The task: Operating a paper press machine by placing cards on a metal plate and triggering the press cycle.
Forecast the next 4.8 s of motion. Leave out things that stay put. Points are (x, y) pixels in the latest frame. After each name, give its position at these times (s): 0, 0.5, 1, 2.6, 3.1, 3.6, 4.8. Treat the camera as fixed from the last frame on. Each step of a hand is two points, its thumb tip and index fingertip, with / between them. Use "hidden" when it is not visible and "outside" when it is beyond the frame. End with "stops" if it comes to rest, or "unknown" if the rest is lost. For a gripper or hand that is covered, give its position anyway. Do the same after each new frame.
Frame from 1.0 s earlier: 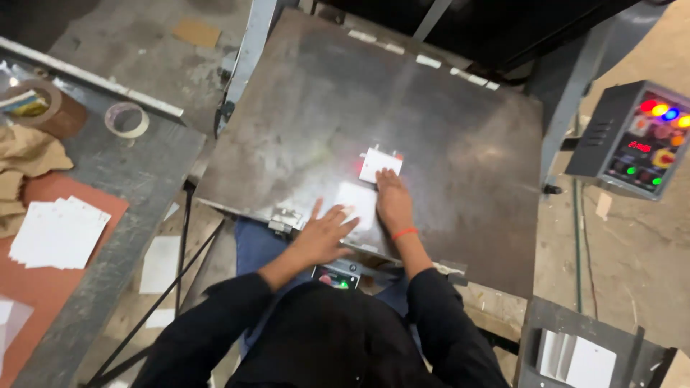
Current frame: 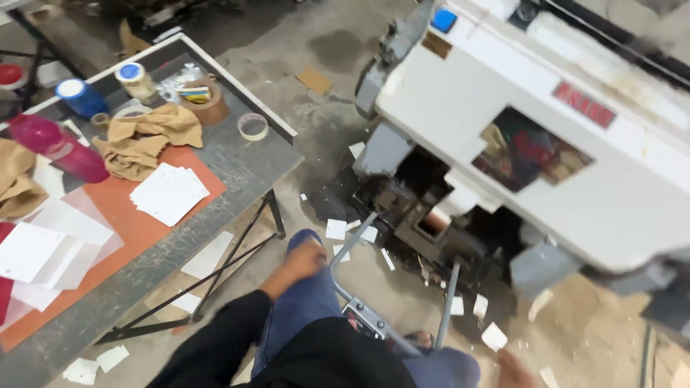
white card: hidden hidden outside hidden hidden (508, 140) (182, 207)
left hand: (320, 262)/(322, 253) (360, 310)/(358, 306) (385, 301)/(389, 298) (333, 259)/(335, 252) (370, 298)/(370, 292) (419, 291)/(431, 281) (210, 222)/(209, 217)

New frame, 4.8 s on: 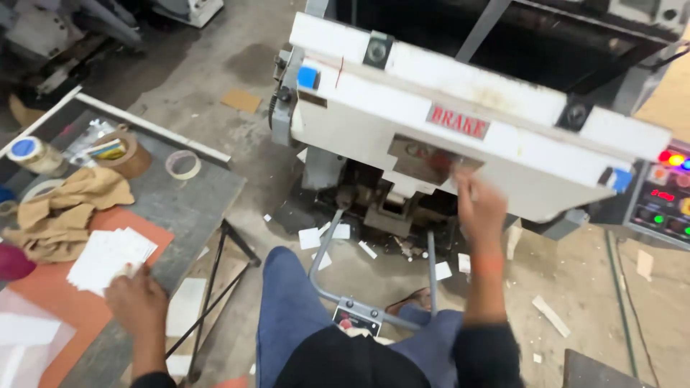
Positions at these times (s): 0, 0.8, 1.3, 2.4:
left hand: (154, 276)/(153, 271) (339, 290)/(336, 285) (383, 271)/(379, 268) (136, 277)/(130, 264)
right hand: (459, 183)/(461, 185) outside unknown

